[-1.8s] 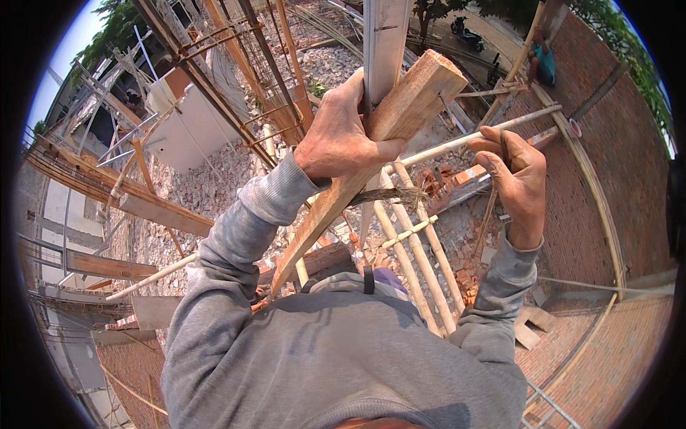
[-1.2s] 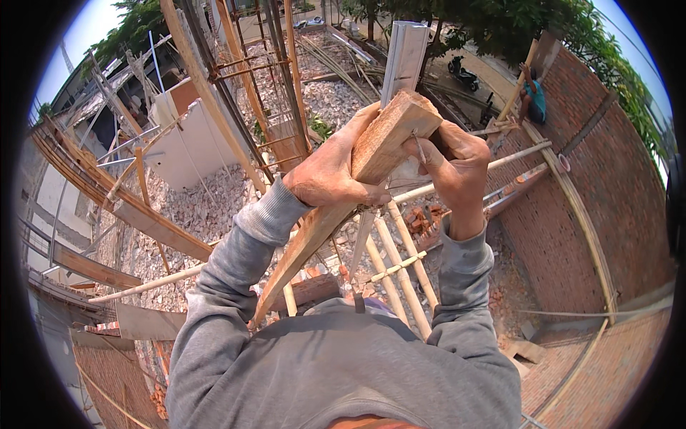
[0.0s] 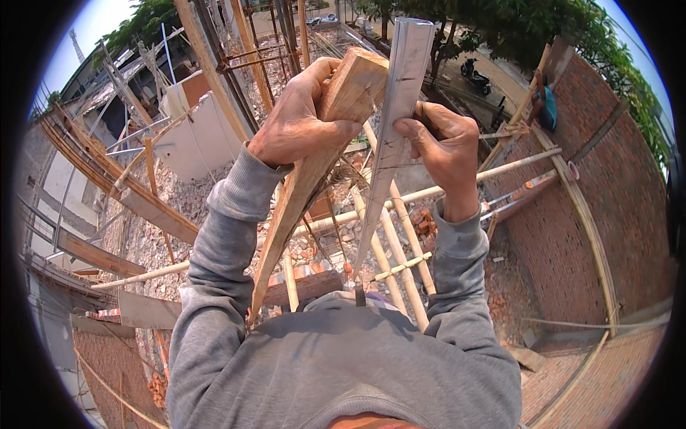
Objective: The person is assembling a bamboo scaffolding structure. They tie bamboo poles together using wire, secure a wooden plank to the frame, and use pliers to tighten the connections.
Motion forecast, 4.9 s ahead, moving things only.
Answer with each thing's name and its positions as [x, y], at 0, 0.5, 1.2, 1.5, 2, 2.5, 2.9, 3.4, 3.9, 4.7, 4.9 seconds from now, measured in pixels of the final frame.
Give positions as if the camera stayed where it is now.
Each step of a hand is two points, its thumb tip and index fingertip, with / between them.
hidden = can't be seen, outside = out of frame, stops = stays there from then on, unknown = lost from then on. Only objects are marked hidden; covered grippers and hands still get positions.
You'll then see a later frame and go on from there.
wooden beam: [311, 174] [314, 184] [313, 154] [315, 174] [325, 167] [306, 164] [296, 176] [299, 179] [303, 179] [346, 156] [341, 157]
gray metal bar: [392, 134] [392, 146] [401, 140] [397, 143] [399, 143] [382, 132] [379, 143] [386, 136] [389, 135] [406, 137] [403, 134]
coil of thin tie wire: [422, 116] [425, 124] [434, 124] [427, 125] [435, 130] [472, 193] [521, 114] [425, 93] [443, 54] [406, 29] [412, 25]
left hand: [359, 128]/[353, 77] [399, 138]/[370, 69] [395, 97]/[384, 43] [396, 112]/[385, 55] [451, 82]/[425, 63] [419, 78]/[404, 33] [404, 104]/[386, 64] [395, 104]/[381, 67] [392, 105]/[380, 70] [415, 106]/[410, 56] [410, 105]/[402, 62]
right hand: [401, 122]/[399, 109] [403, 126]/[402, 113] [407, 130]/[405, 117] [401, 132]/[400, 119] [413, 143]/[416, 118] [472, 200]/[473, 196] [557, 99]/[537, 85] [469, 77]/[456, 68] [460, 58]/[446, 49] [435, 26]/[414, 25] [437, 24]/[413, 23]

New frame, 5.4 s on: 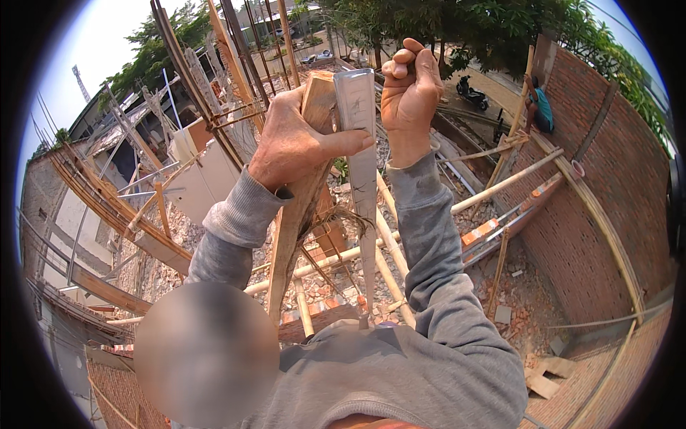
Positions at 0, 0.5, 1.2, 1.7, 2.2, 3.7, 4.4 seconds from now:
wooden beam: [300, 198] [308, 200] [314, 197] [308, 214] [302, 228] [304, 210] [307, 225]
gray metal bar: [362, 166] [371, 167] [383, 164] [377, 185] [371, 206] [380, 184] [361, 190]
coil of thin tie wire: [391, 66] [400, 107] hidden hidden hidden [417, 128] [380, 145]
left hand: [366, 141]/[352, 107] [378, 140]/[366, 93] [394, 141]/[386, 103] unknown
right hand: [432, 52]/[410, 44] [408, 87]/[391, 109] [409, 105]/[396, 93] unknown

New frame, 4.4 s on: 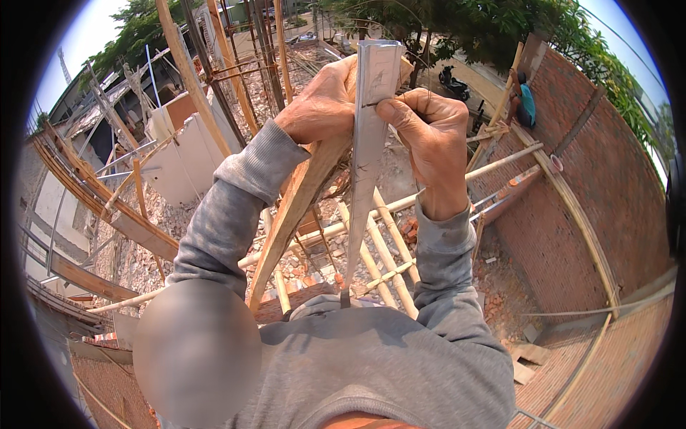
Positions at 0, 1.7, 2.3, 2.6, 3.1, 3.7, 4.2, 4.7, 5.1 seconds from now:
wooden beam: [309, 180] [324, 177] [322, 172] [324, 170] [322, 176] [321, 179] [321, 180] [322, 191] [318, 189]
gray metal bar: [368, 145] [369, 140] [372, 116] [372, 116] [371, 142] [380, 161] [342, 159] [365, 110] [359, 117]
coil of thin tie wire: [391, 102] hidden [394, 140] [396, 138] [469, 117] [397, 132] [404, 121] [412, 109] [409, 113]
left hand: [390, 115]/[386, 93] [404, 140]/[394, 93] [378, 156]/[389, 103] [377, 151]/[382, 103] [375, 146]/[376, 106] [383, 150]/[401, 91] [385, 153]/[389, 85] [386, 139]/[367, 73] [380, 136]/[361, 71]

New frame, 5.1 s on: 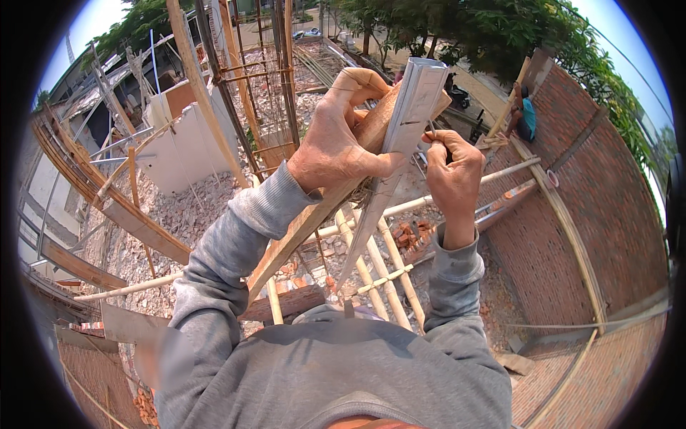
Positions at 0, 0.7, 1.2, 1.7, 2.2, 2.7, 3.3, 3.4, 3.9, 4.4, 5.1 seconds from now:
wooden beam: [327, 204] [319, 217] [397, 91] [291, 199] stops
gray metal bar: [399, 150] [391, 159] [371, 174] [336, 158] stops
coil of thin tie wire: [431, 134] [439, 165] [426, 148] [418, 141] [414, 132] [416, 101] hidden hidden hidden hidden [537, 108]
left hand: [402, 159]/[387, 86] [403, 156]/[395, 68] [410, 155]/[399, 80] [392, 112]/[388, 89] [372, 85]/[365, 82] [386, 99]/[372, 92] [389, 132]/[372, 120] [390, 135]/[372, 120] [377, 120]/[343, 92] [379, 121]/[365, 102] [367, 99]/[370, 98]
right hand: [436, 147]/[428, 132] [433, 176]/[444, 165] [427, 152]/[417, 148] [426, 151]/[416, 142] [416, 142]/[416, 133] [440, 93]/[427, 84] [332, 135]/[297, 121] [331, 133]/[296, 119] [327, 133]/[300, 135] [322, 90]/[294, 75] [396, 130]/[389, 119]

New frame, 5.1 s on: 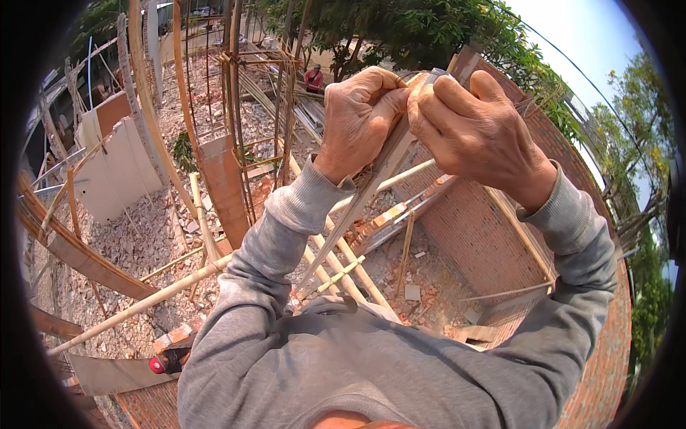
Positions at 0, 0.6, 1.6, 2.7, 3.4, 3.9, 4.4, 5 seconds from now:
gray metal bar: [384, 166] [384, 166] [384, 166] [384, 166] [384, 166] [384, 166] [384, 166] [419, 149]
coil of thin tie wire: [520, 107] [528, 219] [456, 211] [435, 122] [396, 224] [423, 124] [422, 128] [396, 214]
left hand: [403, 92]/[403, 92] [425, 89]/[430, 86] [420, 112]/[408, 125] [416, 113]/[421, 110] [398, 122]/[411, 118] [406, 129]/[400, 107] [409, 134]/[422, 129] [415, 123]/[415, 107]
right hand: [431, 116]/[432, 108] [400, 122]/[417, 125] [405, 119]/[398, 116] [449, 142]/[457, 119] [340, 163]/[351, 143] [346, 167]/[362, 143] [327, 196]/[330, 178] [418, 148]/[427, 133]

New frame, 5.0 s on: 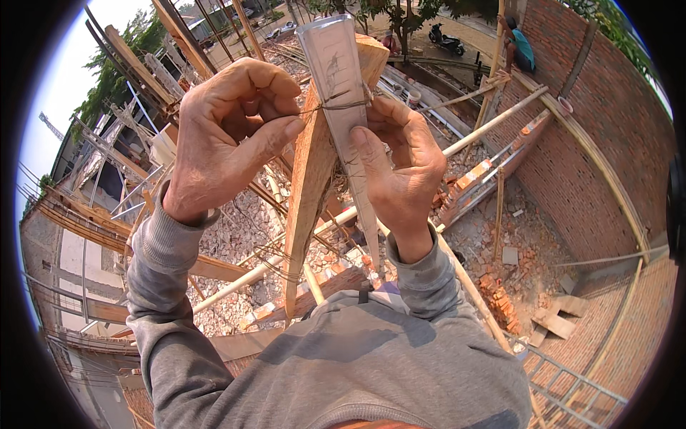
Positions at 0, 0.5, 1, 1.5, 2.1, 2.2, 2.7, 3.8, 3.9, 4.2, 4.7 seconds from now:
wooden beam: [313, 166] [312, 165] [302, 170] [295, 163] [296, 128] [299, 142] [287, 174] [284, 176] [275, 195] [289, 177] [280, 202]
gray metal bar: [348, 134] [350, 136] [342, 139] [340, 128] [333, 124] [336, 127] [330, 98] [321, 202] [330, 117] [335, 145] [332, 255]
coil of thin tie wire: [268, 252] [269, 238] [285, 237] [274, 229] [246, 242] [254, 266] [257, 259] [463, 153] [455, 208] [503, 264] [509, 232]
left hand: [291, 115]/[290, 89] [275, 89]/[334, 68] [292, 85]/[325, 48] [294, 76]/[336, 37] [302, 65]/[355, 47] [307, 64]/[353, 50] [302, 52]/[344, 48] [307, 55]/[339, 48] [311, 52]/[343, 53] [324, 62]/[347, 53] [326, 64]/[355, 46]
right hand: [356, 131]/[373, 101] [371, 119]/[375, 97] [361, 92]/[366, 77] [359, 91]/[363, 76] [239, 204]/[244, 171] [245, 212]/[251, 180] [281, 133]/[307, 122] [262, 95]/[251, 91] [268, 187]/[250, 172] [386, 187]/[375, 174] [270, 166]/[264, 168]

